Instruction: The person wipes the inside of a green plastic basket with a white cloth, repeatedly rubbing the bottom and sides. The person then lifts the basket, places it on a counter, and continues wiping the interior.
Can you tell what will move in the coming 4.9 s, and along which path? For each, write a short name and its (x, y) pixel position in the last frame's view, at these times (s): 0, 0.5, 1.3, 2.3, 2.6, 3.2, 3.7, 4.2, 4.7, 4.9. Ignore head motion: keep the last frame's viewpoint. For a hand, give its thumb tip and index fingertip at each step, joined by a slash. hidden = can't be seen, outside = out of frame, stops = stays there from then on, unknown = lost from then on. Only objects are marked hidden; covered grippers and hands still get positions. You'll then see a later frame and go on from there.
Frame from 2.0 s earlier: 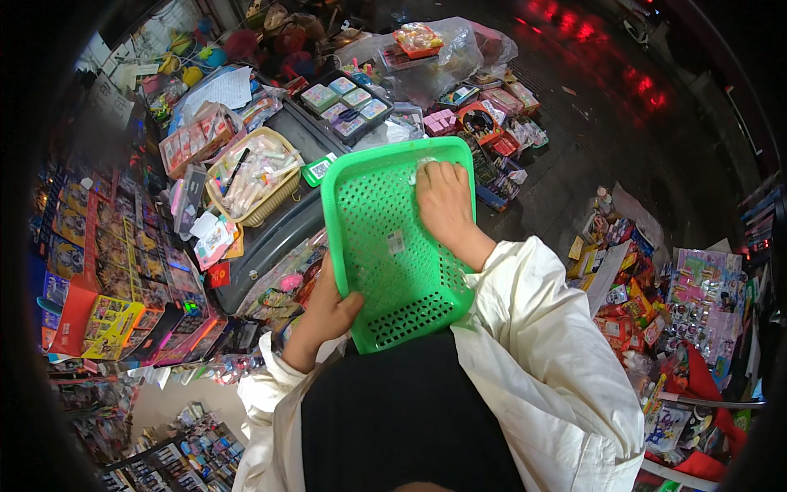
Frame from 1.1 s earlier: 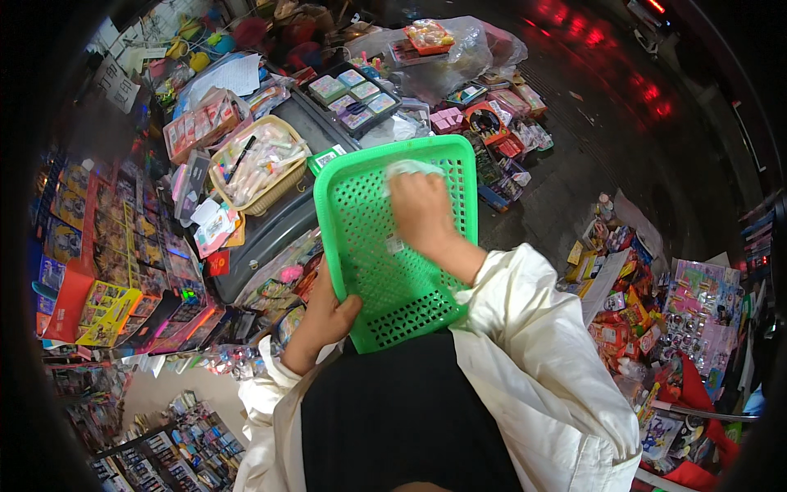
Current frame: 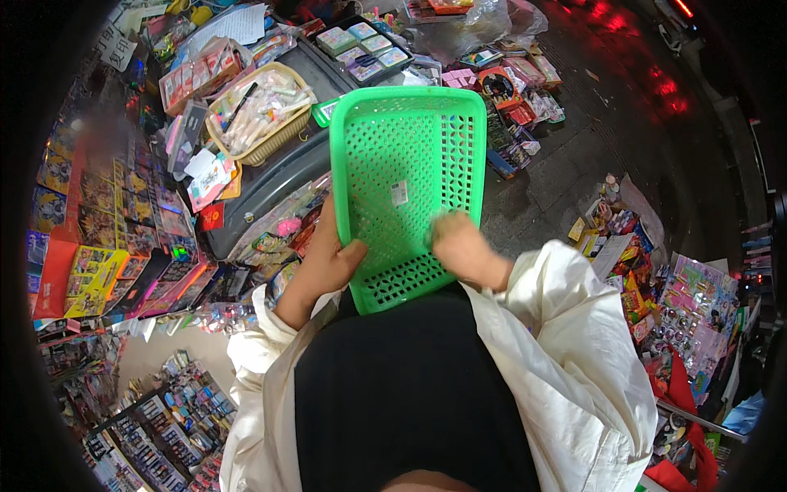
green plastic basket with white sticker: (403, 196) (411, 198) (423, 184) (416, 182) (417, 182) (423, 185) (424, 188) stops
white cloth: (437, 225) (397, 263) (472, 167) (382, 164) (383, 163) (403, 111) (366, 158) (365, 134) (415, 249) (410, 259)
left hand: (359, 247)/(354, 180) (364, 236)/(359, 174) (370, 225)/(366, 156) (358, 216)/(357, 165) (360, 216)/(359, 164) (374, 226)/(378, 161) (364, 228)/(370, 169) (366, 231)/(375, 183) (370, 214)/(372, 170) (373, 214)/(371, 164)
right hand: (441, 237)/(444, 234) (415, 273)/(416, 274) (490, 159)/(471, 151) (400, 171)/(395, 161) (400, 181)/(395, 162) (409, 111)/(409, 106) (374, 174)/(368, 163) (371, 148)/(371, 145) (422, 262)/(418, 263) (421, 266)/(416, 264)

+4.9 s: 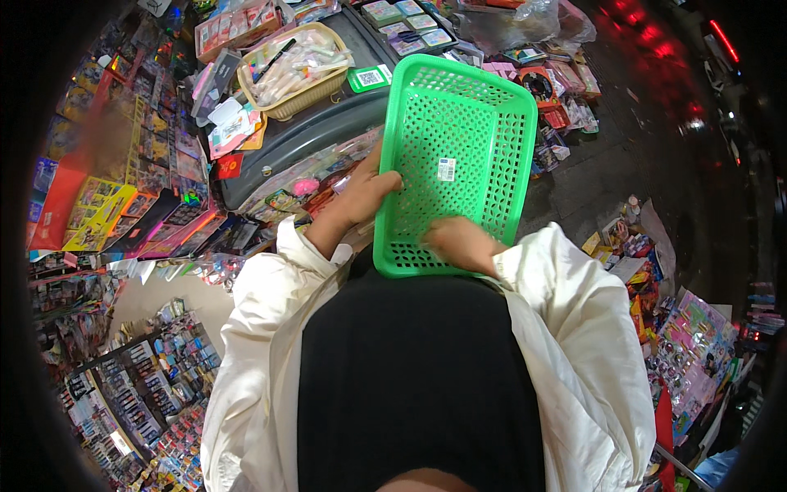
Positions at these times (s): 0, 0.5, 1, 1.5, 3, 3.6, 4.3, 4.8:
white cloth: (425, 237) (457, 229) (465, 173) (463, 160) (401, 129) (384, 142) (379, 75) (381, 115)
left hand: (395, 183)/(402, 134) (392, 190)/(401, 132) (394, 190)/(403, 129) (386, 192)/(395, 136) (377, 212)/(392, 146) (372, 216)/(387, 159) (378, 211)/(396, 160) (366, 215)/(389, 169)
right hand: (435, 246)/(430, 244) (457, 243)/(457, 240) (456, 174)/(445, 152) (473, 147)/(466, 133) (407, 136)/(403, 128) (392, 151)/(388, 145) (389, 89)/(385, 80) (386, 116)/(385, 113)

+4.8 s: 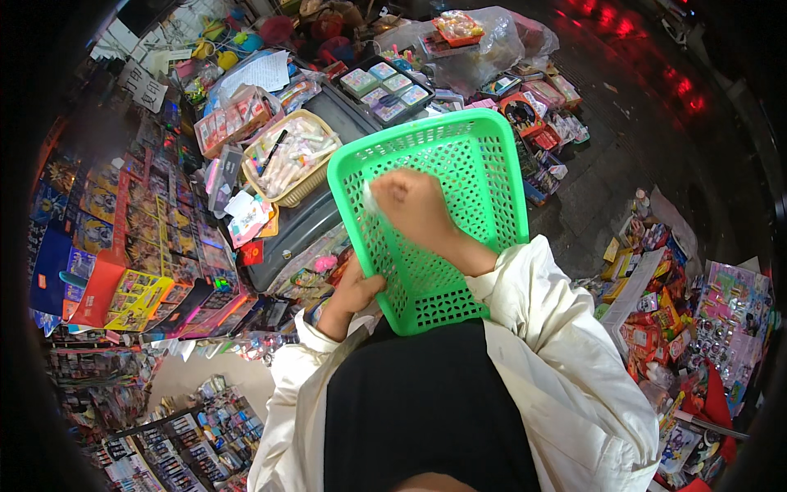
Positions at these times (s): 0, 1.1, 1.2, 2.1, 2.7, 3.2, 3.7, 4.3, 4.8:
green plastic basket with white sticker: (434, 219) (440, 220) (436, 220) (455, 229) (456, 228) (454, 226) (464, 231) (468, 229) (434, 210)
white cloth: (370, 197) (371, 169) (375, 201) (479, 162) (481, 157) (475, 239) (496, 157) (468, 274) (458, 233)
left hand: (378, 283)/(390, 239) (386, 284)/(395, 241) (386, 284)/(391, 240) (414, 274)/(400, 205) (417, 272)/(408, 204) (416, 272)/(404, 206) (425, 284)/(416, 206) (426, 273)/(420, 202) (387, 250)/(381, 193)
right hand: (374, 196)/(373, 194) (375, 180)/(372, 175) (381, 210)/(384, 211) (486, 175)/(486, 163) (479, 186)/(484, 157) (481, 239)/(483, 234) (498, 169)/(500, 166) (475, 289)/(472, 286) (474, 224)/(466, 226)

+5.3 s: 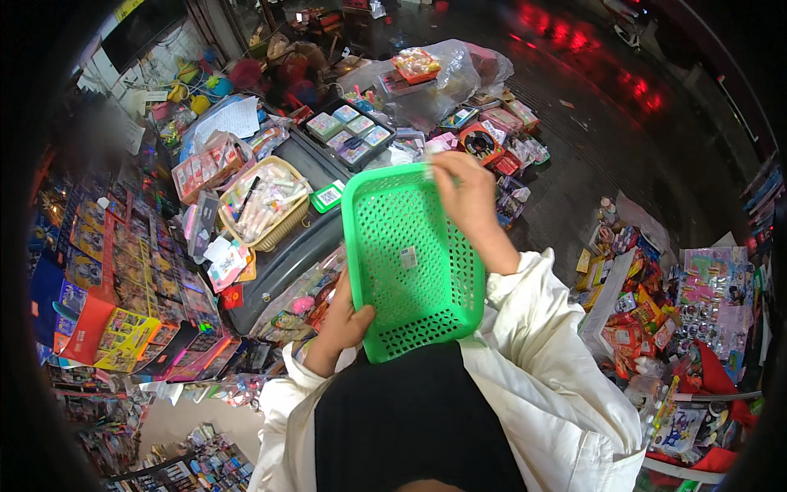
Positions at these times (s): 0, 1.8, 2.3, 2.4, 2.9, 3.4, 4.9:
green plastic basket with white sticker: (409, 258) (413, 259) (415, 258) (417, 258) (491, 157) (465, 118) (251, 193)
green plastic basket without sticker: hidden hidden hidden hidden (358, 233) (306, 230) (345, 258)
white cloth: (433, 160) (458, 155) (465, 161) (466, 162) (508, 170) (537, 176) (258, 175)
left hand: (366, 308)/(365, 257) (382, 295)/(371, 231) (365, 228)/(373, 208) (372, 229)/(379, 207) (306, 238)/(314, 227) (256, 272)/(252, 245) (302, 286)/(275, 249)
right hand: (436, 164)/(435, 152) (463, 174)/(466, 158) (462, 182)/(465, 166) (464, 183)/(466, 166) (594, 129)/(594, 123) (537, 158)/(532, 159) (283, 198)/(265, 187)

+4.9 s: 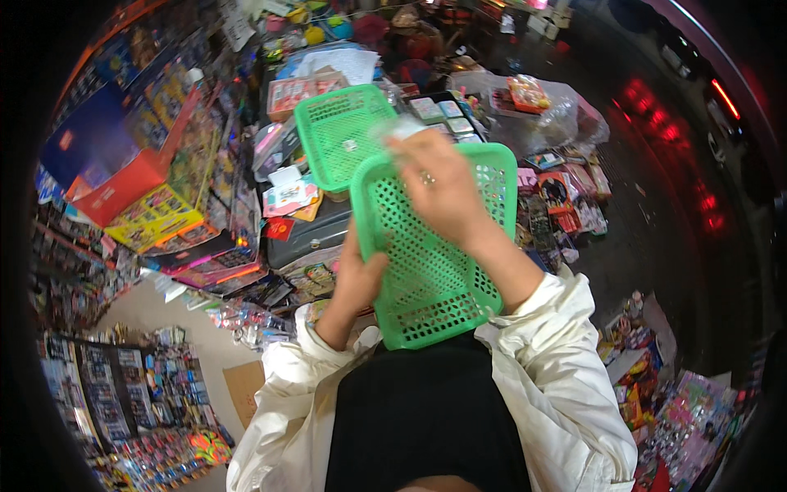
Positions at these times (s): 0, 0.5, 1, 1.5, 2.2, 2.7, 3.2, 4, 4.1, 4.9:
green plastic basket without sticker: (433, 246) (472, 261) (466, 259) (476, 265) (476, 265) (480, 263) (475, 264) (483, 262) (483, 263) (478, 267)
white cloth: (400, 130) (431, 171) (530, 170) (447, 168) (412, 235) (417, 220) (402, 232) (443, 200) stops
left hand: (378, 253)/(367, 205) (413, 277)/(419, 226) (412, 268)/(412, 211) (423, 271)/(427, 208) (429, 280)/(434, 224) (424, 281)/(430, 224) (391, 232)/(429, 223) (431, 247)/(435, 219) (433, 253)/(437, 220) (424, 273)/(432, 227)
right hand: (413, 164)/(403, 145) (435, 200)/(430, 191) (534, 183)/(532, 176) (468, 184)/(457, 168) (429, 236)/(413, 232) (439, 241)/(429, 228) (415, 248)/(413, 239) (456, 206)/(457, 199) (450, 206)/(451, 199) (445, 223)/(440, 210)

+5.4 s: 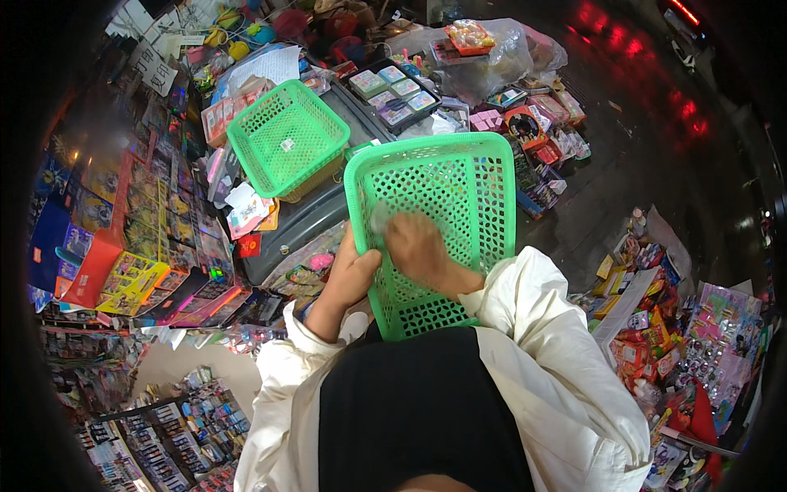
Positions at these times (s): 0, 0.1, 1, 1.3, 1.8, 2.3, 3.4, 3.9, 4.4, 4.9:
green plastic basket without sticker: (430, 234) (433, 232) (437, 235) (433, 232) (445, 232) (437, 234) (459, 235) (451, 238) stops
white cloth: (380, 219) (380, 228) (383, 197) (386, 232) (396, 197) (387, 225) (418, 241) (409, 298) (457, 297) (409, 304)
left hand: (376, 255)/(377, 207) (375, 255)/(375, 207) (376, 263)/(370, 213) (376, 258)/(369, 207) (387, 254)/(386, 210) (383, 255)/(382, 216) (407, 238)/(409, 195) (403, 240)/(408, 201) (406, 242)/(410, 197) (408, 242)/(407, 193)
right hand: (382, 226)/(385, 221) (386, 232)/(389, 228) (390, 219)/(389, 212) (396, 243)/(393, 237) (404, 215)/(399, 207) (400, 236)/(398, 229) (430, 249)/(429, 245) (421, 305)/(417, 307) (471, 305)/(466, 303) (414, 310)/(411, 309)

